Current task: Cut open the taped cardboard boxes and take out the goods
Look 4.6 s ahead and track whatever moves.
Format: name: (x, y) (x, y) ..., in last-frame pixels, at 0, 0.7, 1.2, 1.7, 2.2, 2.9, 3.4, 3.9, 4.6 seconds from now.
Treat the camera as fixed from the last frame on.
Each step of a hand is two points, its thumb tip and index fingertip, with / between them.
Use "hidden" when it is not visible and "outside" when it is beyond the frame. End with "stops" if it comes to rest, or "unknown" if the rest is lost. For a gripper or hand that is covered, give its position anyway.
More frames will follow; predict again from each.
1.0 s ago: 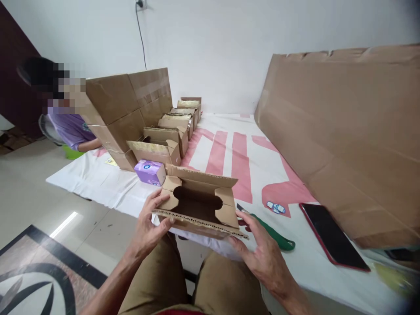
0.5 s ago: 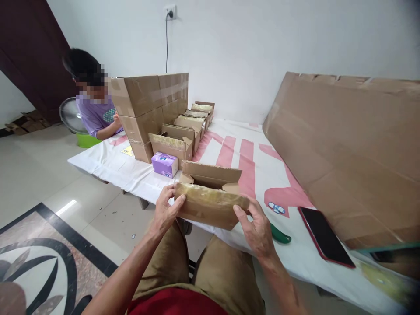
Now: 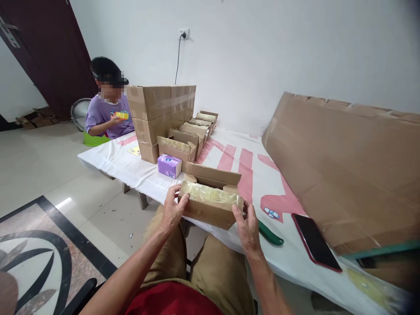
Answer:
open cardboard box with yellow tape: (210, 198) (160, 174) (158, 171) stops
green utility knife: (269, 234) (269, 234) (269, 234) (269, 234) (269, 234) (253, 222) (238, 203) (234, 201) (234, 201)
left hand: (186, 194)/(184, 187) (137, 171)/(134, 168) (154, 186)/(142, 176) (157, 190)/(148, 178) (158, 189)/(152, 177) (190, 214)/(193, 207) (189, 222)/(193, 211) (197, 224)/(195, 210) (191, 226)/(194, 210)
right hand: (234, 203)/(237, 197) (176, 193)/(184, 174) (172, 200)/(176, 183) (171, 200)/(172, 185) (175, 196)/(173, 185) (254, 223)/(250, 217) (245, 210)/(242, 203) (207, 203)/(205, 199) (206, 203)/(205, 199)

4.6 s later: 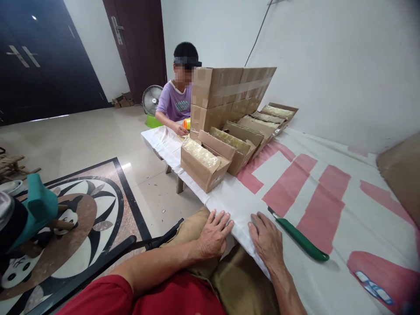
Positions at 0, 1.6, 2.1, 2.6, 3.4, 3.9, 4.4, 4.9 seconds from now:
small blue-edged white label: (164, 220) (163, 214) (163, 215) (170, 215) (271, 271) outside (373, 308) hidden
left hand: (225, 238)/(233, 222) (165, 212)/(162, 213) (166, 211)/(164, 213) (171, 207)/(168, 208) (286, 272)/(270, 268) (267, 258)/(272, 259) (264, 261)/(278, 263) (267, 260)/(278, 257)

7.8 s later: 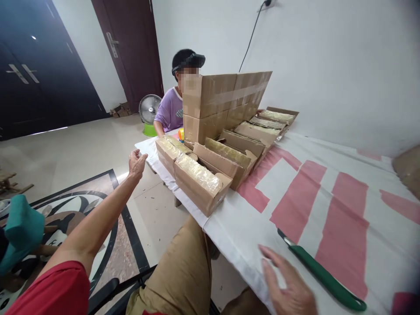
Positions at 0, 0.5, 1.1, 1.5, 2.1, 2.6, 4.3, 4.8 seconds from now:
open cardboard box with yellow tape: (202, 179) (202, 179) (202, 179) (202, 179) (202, 179) (202, 179) (214, 175) (229, 165)
taped cardboard box: (172, 153) (174, 156) (164, 154) (166, 154) (157, 155) (132, 202) (278, 281) (277, 283)
left hand: (147, 154)/(140, 150) (163, 141)/(159, 142) (150, 146)/(146, 144) (151, 146)/(148, 141) (141, 149)/(140, 146) unknown
right hand: (260, 262)/(255, 249) (168, 198)/(173, 179) (163, 188)/(173, 169) (162, 183)/(176, 167) (158, 184)/(170, 168) (147, 265)/(158, 223) outside unknown

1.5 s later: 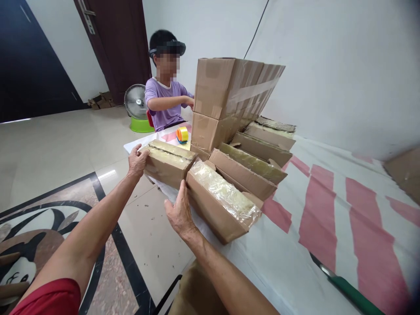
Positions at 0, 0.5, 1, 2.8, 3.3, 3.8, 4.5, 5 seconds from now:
open cardboard box with yellow tape: (224, 197) (224, 197) (224, 197) (236, 193) (248, 177) (255, 171) stops
taped cardboard box: (169, 164) (159, 166) (130, 250) outside outside outside (290, 282) (309, 289)
green utility knife: (349, 290) (349, 290) (349, 290) (349, 290) (349, 290) (349, 290) (349, 290) outside
left hand: (148, 151)/(142, 144) (135, 156)/(132, 152) unknown
right hand: (167, 203)/(182, 180) (162, 205)/(174, 180) outside/(170, 272) outside unknown

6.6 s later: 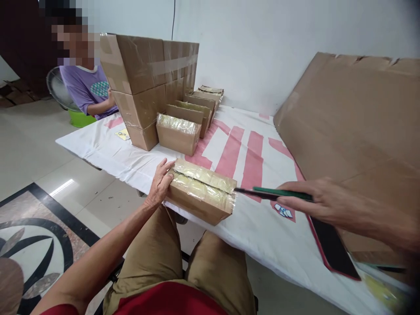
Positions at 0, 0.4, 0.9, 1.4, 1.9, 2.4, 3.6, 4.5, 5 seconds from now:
taped cardboard box: (200, 192) (202, 192) (199, 192) (200, 191) (200, 192) (200, 192) (209, 190) (229, 163) (223, 167)
green utility knife: (277, 193) (246, 202) (250, 206) (254, 211) stops
pink wet wipes pack: hidden hidden hidden hidden (201, 189) (201, 189) (205, 175) (182, 200) (160, 151)
left hand: (171, 174)/(175, 163) (173, 179)/(169, 170) (170, 180)/(167, 176) (174, 179)/(176, 174) (169, 192)/(166, 191) (163, 197)/(171, 191) (181, 197)/(179, 177) (169, 186)/(166, 178) (149, 174)/(148, 162)
right hand: (272, 196)/(279, 204) (252, 207)/(249, 203) (237, 189)/(229, 184) (227, 184)/(222, 181) (234, 165)/(226, 166) (218, 173)/(216, 175) (204, 184)/(200, 166) (190, 201)/(185, 167) (166, 152)/(163, 142)

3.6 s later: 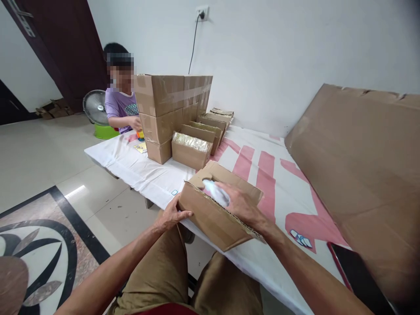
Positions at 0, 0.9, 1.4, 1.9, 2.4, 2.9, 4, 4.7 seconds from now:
taped cardboard box: (220, 208) (240, 182) (234, 186) (234, 186) (234, 186) (234, 186) (234, 186) (239, 216)
pink wet wipes pack: (216, 192) (197, 214) (173, 166) (180, 167) stops
small blue-edged white label: (174, 192) (174, 192) (174, 192) (174, 192) (175, 191) (168, 213) (314, 247) hidden
left hand: (192, 213)/(190, 192) (180, 200)/(178, 193) (161, 187)/(161, 176) (171, 177)/(170, 166) (162, 189)/(165, 181) (159, 188)/(161, 184) (168, 187)/(169, 184) (206, 215)/(197, 194)
right hand: (215, 201)/(211, 184) (204, 216)/(200, 183) (179, 167)/(177, 158) (186, 177)/(187, 167) (176, 190)/(174, 190) (173, 211)/(168, 206) (326, 255)/(312, 250) (255, 250)/(272, 229)

